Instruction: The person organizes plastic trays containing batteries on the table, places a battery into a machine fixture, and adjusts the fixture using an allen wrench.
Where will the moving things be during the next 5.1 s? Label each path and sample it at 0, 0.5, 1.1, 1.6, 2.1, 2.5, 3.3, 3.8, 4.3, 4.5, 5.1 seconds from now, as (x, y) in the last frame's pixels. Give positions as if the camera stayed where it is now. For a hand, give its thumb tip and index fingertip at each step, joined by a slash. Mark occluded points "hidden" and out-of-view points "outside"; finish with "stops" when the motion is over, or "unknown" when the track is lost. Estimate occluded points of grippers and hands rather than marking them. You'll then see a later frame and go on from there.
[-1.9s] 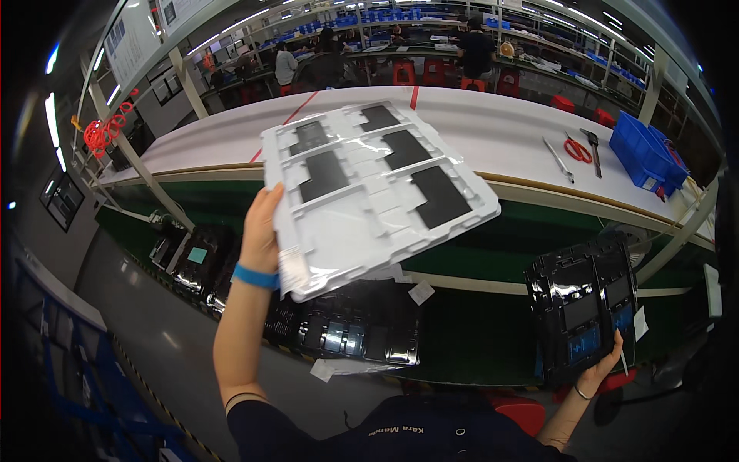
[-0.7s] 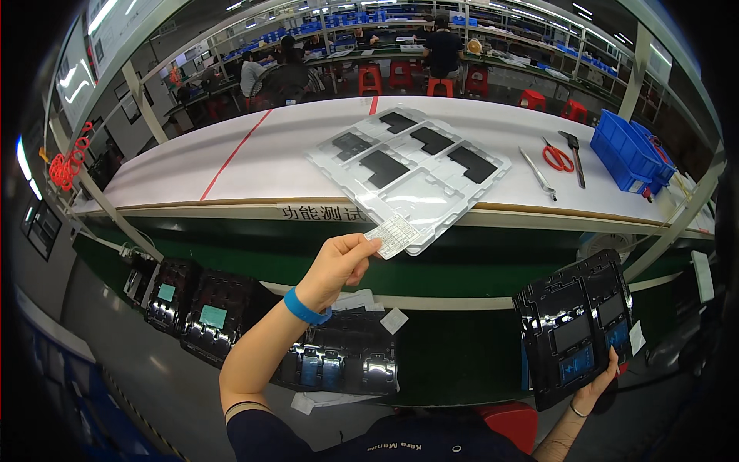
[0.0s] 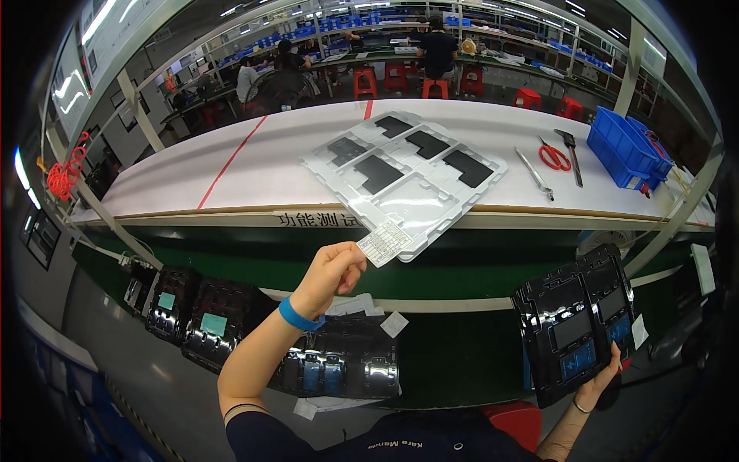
white tray with five batteries: (405, 177) (405, 177) (405, 177) (405, 177) (405, 177) (405, 177) (405, 177) (405, 177) (416, 214) (408, 214) (323, 208)
black tray with blue and gray batteries: (575, 322) (580, 313) (454, 161) (390, 168) (387, 120) (402, 100) (389, 162) (384, 159) (382, 177) (377, 177) (313, 171)
left hand: (358, 252)/(361, 269) (352, 310)/(356, 325) (328, 338)/(333, 348) (312, 352)/(316, 361) (316, 346)/(320, 356) (325, 341)/(326, 351) (328, 353)/(328, 364) (279, 259)/(301, 261) (334, 191)/(370, 205) (344, 175)/(374, 186) (250, 189)/(265, 187)
right hand: (614, 341)/(605, 325) (625, 330)/(616, 315) (544, 142)/(536, 140) (437, 139)/(423, 141) (445, 89)/(436, 88) (465, 71)/(456, 70) (441, 130)/(427, 129) (443, 145)/(454, 163) (439, 252)/(444, 260) (368, 442)/(371, 422) (298, 452)/(311, 441)

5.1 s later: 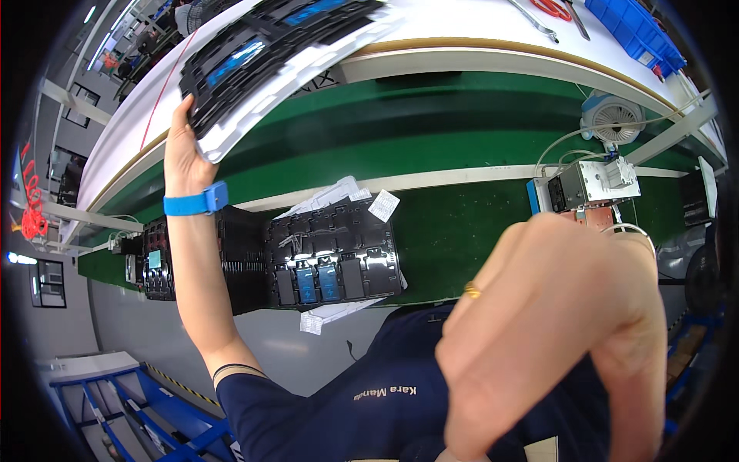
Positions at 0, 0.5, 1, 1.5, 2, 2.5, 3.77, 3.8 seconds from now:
white tray with five batteries: (283, 83) (195, 89) (183, 91) (173, 112) stops
black tray with blue and gray batteries: (266, 49) (176, 76) (167, 83) (157, 94) stops
black tray with four batteries in a row: (333, 254) (333, 254) (333, 254) (333, 254) (333, 254) (333, 252) (451, 238) (452, 237)
white tray with one battery and flex cables: (329, 195) (329, 195) (329, 195) (329, 195) (329, 195) (329, 195) (456, 179) (458, 178)
left hand: (193, 92)/(210, 83) (135, 128)/(143, 123) (133, 126)/(139, 123) (125, 160)/(150, 166) (267, 261)/(266, 264) (278, 258)/(286, 262) (400, 251)/(399, 246) (397, 251)/(395, 245)
right hand: outside/(298, 437) outside/(607, 454) unknown

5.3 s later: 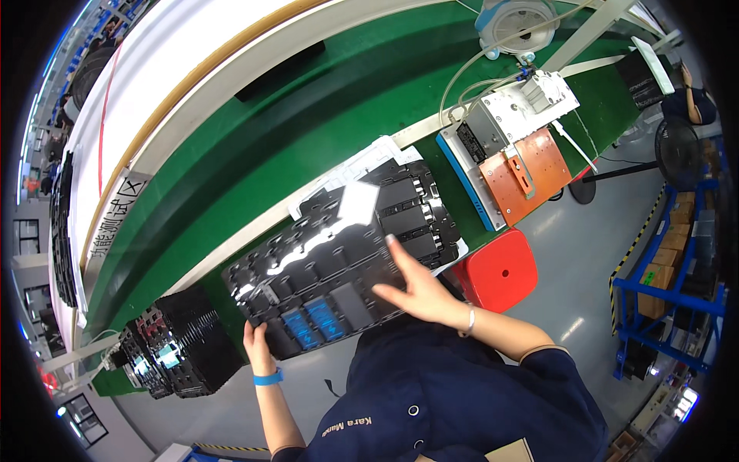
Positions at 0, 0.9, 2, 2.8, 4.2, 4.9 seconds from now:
black tray with four batteries in a row: (316, 283) (382, 234) (275, 308) (284, 292) (294, 289) (354, 247)
left hand: (263, 324)/(260, 312) (321, 277)/(319, 266) (245, 360)/(241, 348) (240, 347)/(236, 334) (244, 345)/(241, 334) (300, 294)/(293, 279)
right hand: (381, 289)/(395, 237) (453, 218)/(451, 204) (327, 295)/(315, 263) (332, 286)/(324, 254) (339, 287)/(331, 255) (426, 228)/(428, 203)

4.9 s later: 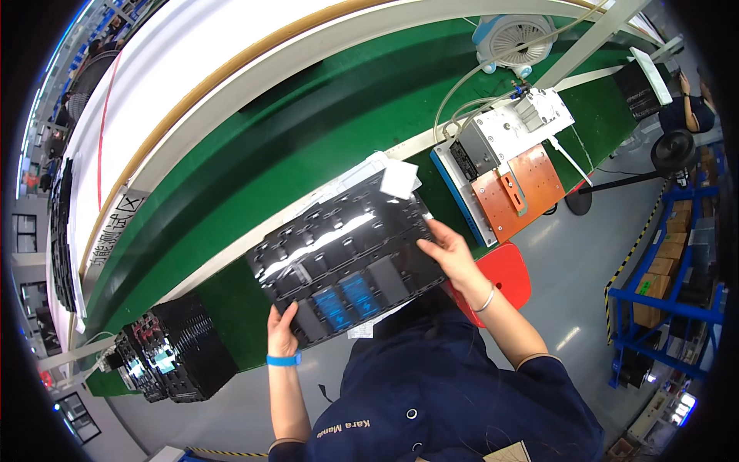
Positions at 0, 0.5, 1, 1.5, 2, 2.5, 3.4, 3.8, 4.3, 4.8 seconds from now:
black tray with four batteries in a row: (346, 263) (369, 249) (382, 293) (377, 291) (369, 243) (369, 244) (394, 278) (376, 247) (377, 248) (372, 270)
left hand: (295, 306)/(288, 291) (324, 292)/(311, 276) (338, 339)/(322, 320) (332, 334)/(317, 316) (312, 276)/(310, 265) (316, 284)/(314, 276) (344, 323)/(335, 308) (335, 292)/(324, 282) (329, 284)/(328, 277) (330, 307)/(322, 294)
right hand: (419, 244)/(421, 219) (449, 231)/(449, 213) (464, 277)/(464, 258) (459, 275)/(460, 255) (443, 227)/(445, 211) (439, 225)/(440, 211) (470, 260)/(469, 245) (441, 223)/(440, 211) (441, 217)/(439, 214) (439, 242)/(437, 238)

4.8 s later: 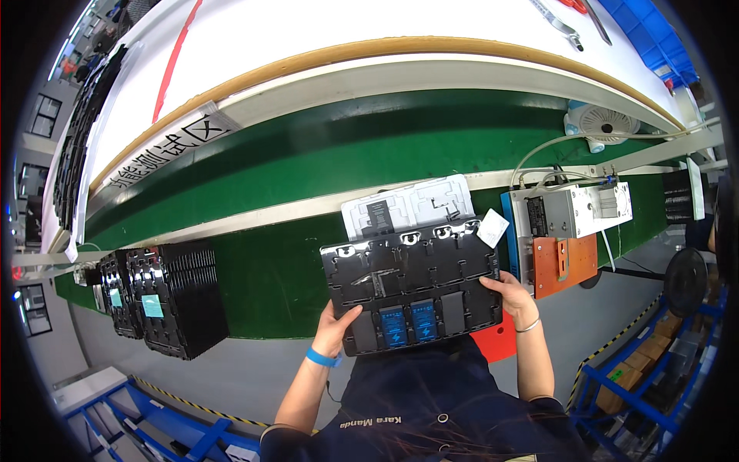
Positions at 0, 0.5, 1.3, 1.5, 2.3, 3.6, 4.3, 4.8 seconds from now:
black tray with four batteries in a row: (413, 285) (402, 299) (289, 262) (276, 245) (278, 223) (277, 306) stops
left hand: (361, 308)/(354, 291) (347, 324)/(335, 303) (209, 300)/(207, 286) (195, 278)/(195, 269) (192, 251)/(193, 244) (268, 353)/(266, 345) (287, 389)/(302, 391) (340, 353)/(334, 360)
right hand: (484, 279)/(479, 273) (468, 298)/(461, 290) (331, 249)/(325, 245) (321, 210)/(318, 213) (327, 172)/(321, 188) (276, 252)/(278, 228) outside unknown

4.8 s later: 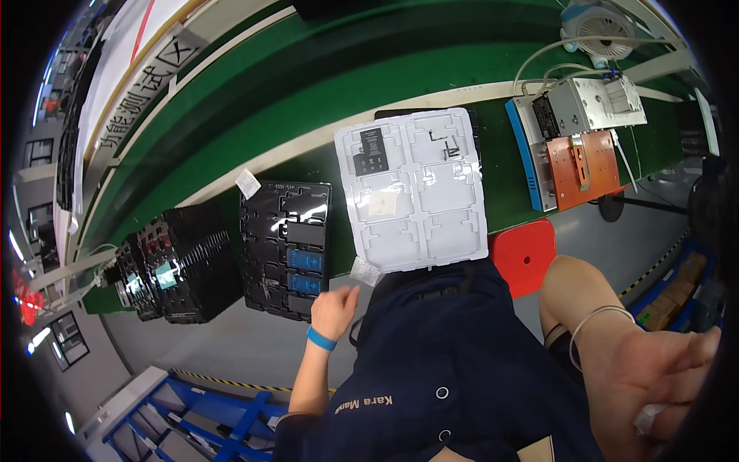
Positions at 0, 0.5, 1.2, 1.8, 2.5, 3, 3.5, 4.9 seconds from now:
left hand: (356, 291)/(352, 300) (370, 200)/(371, 190) (375, 200)/(375, 191) (390, 214)/(385, 212) (388, 211)/(379, 207) (383, 205)/(378, 203) (383, 208)/(376, 206) (369, 207)/(365, 208)

